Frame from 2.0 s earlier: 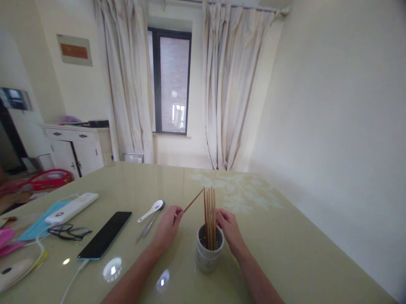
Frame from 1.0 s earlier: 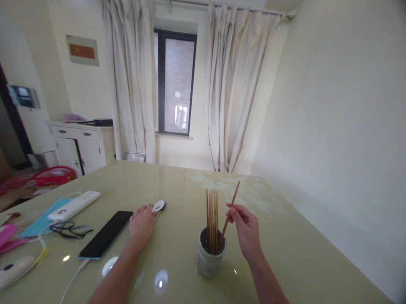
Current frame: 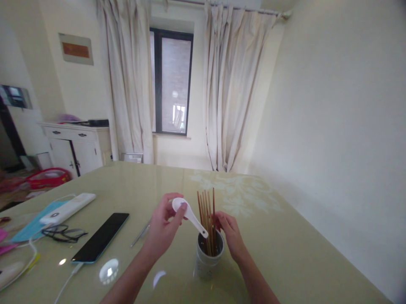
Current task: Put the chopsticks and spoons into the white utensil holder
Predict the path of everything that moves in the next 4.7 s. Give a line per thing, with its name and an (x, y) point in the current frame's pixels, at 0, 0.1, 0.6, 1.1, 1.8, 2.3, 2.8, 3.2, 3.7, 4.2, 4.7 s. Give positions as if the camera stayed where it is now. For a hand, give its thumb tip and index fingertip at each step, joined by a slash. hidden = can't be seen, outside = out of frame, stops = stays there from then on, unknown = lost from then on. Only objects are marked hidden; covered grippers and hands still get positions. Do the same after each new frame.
white ceramic spoon: (187, 213) (203, 218) (210, 242) (215, 244) stops
round metal spoon: (150, 222) (150, 222) (150, 222) (150, 212) (151, 196) (196, 212) (204, 224) (206, 220) stops
oval metal spoon: (141, 234) (141, 234) (141, 234) (141, 234) (141, 234) (141, 234) (141, 234) (154, 218) (161, 210) (212, 195) (246, 211)
left hand: (185, 203)/(182, 198) (201, 208)/(200, 209) (211, 232)/(214, 240) (158, 209)/(159, 212) (160, 192)/(158, 194) (195, 204)/(192, 208) (203, 220)/(198, 222) (179, 207)/(177, 210) (157, 213)/(159, 217) (205, 201)/(212, 200) (193, 212)/(186, 198)
right hand: (219, 211)/(210, 220) (221, 210)/(210, 218) (223, 209)/(212, 215) (222, 210)/(211, 217) (222, 210)/(211, 218) (225, 208)/(213, 216) (226, 208)/(213, 214) (225, 209)/(212, 215) (226, 208)/(212, 216) (243, 212)/(230, 204) (256, 202)/(252, 205)

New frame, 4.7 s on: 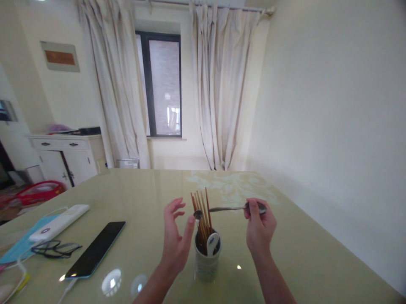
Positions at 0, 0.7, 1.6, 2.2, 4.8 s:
white utensil holder: (207, 258) (207, 258) (207, 258) (207, 243) (251, 214)
oval metal spoon: (241, 209) (231, 219) (215, 224) (261, 198) (261, 198)
left hand: (189, 215)/(182, 201) (203, 226)/(205, 219) (198, 222)/(207, 217) (213, 252)/(204, 219) unknown
right hand: (251, 199)/(248, 202) (236, 203)/(232, 207) (217, 227)/(205, 215) (207, 259)/(199, 226) (181, 258)/(179, 239)

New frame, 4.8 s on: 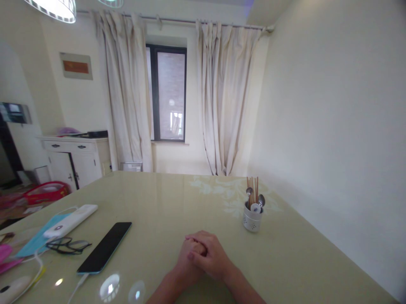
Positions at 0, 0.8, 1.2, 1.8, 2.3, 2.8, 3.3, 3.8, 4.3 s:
white utensil holder: (252, 218) (252, 218) (253, 217) (225, 221) (202, 241) (205, 251) stops
round metal spoon: (249, 196) (249, 196) (249, 196) (249, 196) (249, 196) (249, 196) (249, 196) (249, 196) (205, 217)
oval metal spoon: (261, 203) (261, 203) (261, 203) (261, 203) (261, 203) (261, 203) (261, 203) (216, 227) (216, 227)
right hand: (185, 257)/(183, 241) (217, 217)/(212, 217) (243, 204)/(267, 204) (217, 217)/(229, 207) (196, 237)/(205, 212) (216, 218)/(211, 222) (217, 218)/(216, 231) (221, 218)/(212, 229) (216, 220)/(213, 232)

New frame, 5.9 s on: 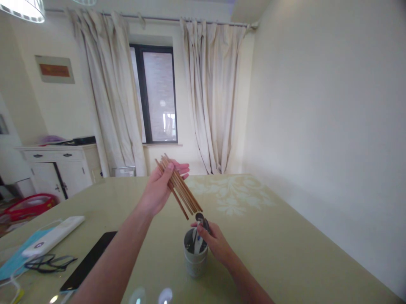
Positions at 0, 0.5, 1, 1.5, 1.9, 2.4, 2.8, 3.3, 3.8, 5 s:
round metal spoon: (199, 222) (199, 222) (199, 222) (199, 222) (199, 222) (199, 222) (199, 222) (188, 222) (144, 233) (142, 242)
oval metal spoon: (206, 227) (205, 230) (204, 229) (204, 229) (202, 230) (203, 231) (201, 227) (202, 227) (203, 227) (208, 216)
bunch of wooden chopsticks: (179, 187) (161, 215) (162, 228) (165, 233) (167, 225) (170, 219) (163, 229) stops
left hand: (174, 161)/(177, 166) (166, 197)/(166, 198) (174, 212)/(168, 214) (172, 222)/(169, 213) (169, 234)/(170, 221) (170, 231)/(174, 219) (191, 213)/(195, 206) (185, 199)/(185, 197) (162, 209)/(156, 210) (211, 214)/(214, 221)
right hand: (198, 226)/(192, 229) (198, 226)/(192, 229) (199, 226)/(192, 231) (200, 226)/(193, 231) (200, 226)/(192, 232) (201, 229)/(195, 225) (205, 223)/(197, 222) (203, 224)/(196, 224) (203, 223)/(196, 226) (223, 206)/(219, 210)

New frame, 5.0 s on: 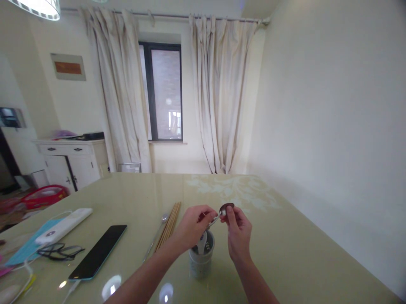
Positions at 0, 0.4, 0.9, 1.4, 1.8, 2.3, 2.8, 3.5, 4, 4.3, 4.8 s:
white utensil holder: (201, 256) (201, 256) (201, 256) (201, 256) (201, 256) (201, 256) (201, 256) (201, 256) (193, 224) (182, 213) (180, 216)
white ceramic spoon: (202, 244) (202, 244) (202, 244) (200, 241) (196, 220) (151, 211) (156, 216) (144, 223) stops
oval metal spoon: (218, 216) (187, 202) (157, 223) (144, 237) stops
left hand: (217, 214)/(219, 221) (188, 205)/(187, 211) (160, 221)/(159, 225) (203, 227)/(204, 227) (191, 206)/(193, 210) (159, 204)/(154, 207) (168, 211)/(161, 214) (173, 200)/(174, 200) (195, 231)/(193, 211) (184, 218)/(180, 201) (211, 249)/(215, 245)
right hand: (228, 207)/(224, 210) (221, 208)/(218, 206) (218, 210)/(215, 212) (209, 215)/(200, 222) (207, 217)/(196, 225) (209, 217)/(197, 225) (207, 218)/(197, 225) (210, 218)/(197, 222) (215, 214)/(205, 215) (212, 216)/(205, 215) (189, 263)/(178, 253)

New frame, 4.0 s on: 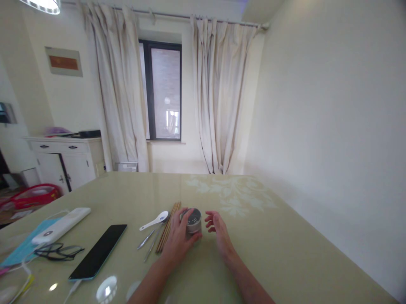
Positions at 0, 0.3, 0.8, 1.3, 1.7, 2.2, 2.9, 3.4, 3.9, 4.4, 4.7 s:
white utensil holder: (193, 223) (182, 212) (180, 216) (180, 216) (180, 216) (180, 216) (180, 216) (184, 216) (207, 238) (206, 254) (207, 257)
left hand: (195, 230)/(193, 210) (184, 218)/(180, 201) (211, 248)/(215, 244) (210, 246)/(213, 243) (210, 246)/(213, 241) (215, 265)/(218, 233) unknown
right hand: (215, 214)/(205, 215) (212, 216)/(205, 214) (189, 262)/(178, 252) (188, 258)/(179, 248) (189, 257)/(180, 248) (218, 214)/(214, 216) (239, 210)/(232, 211) (222, 210)/(217, 212) (216, 215)/(205, 218) (213, 217)/(197, 237) (208, 214)/(203, 219)

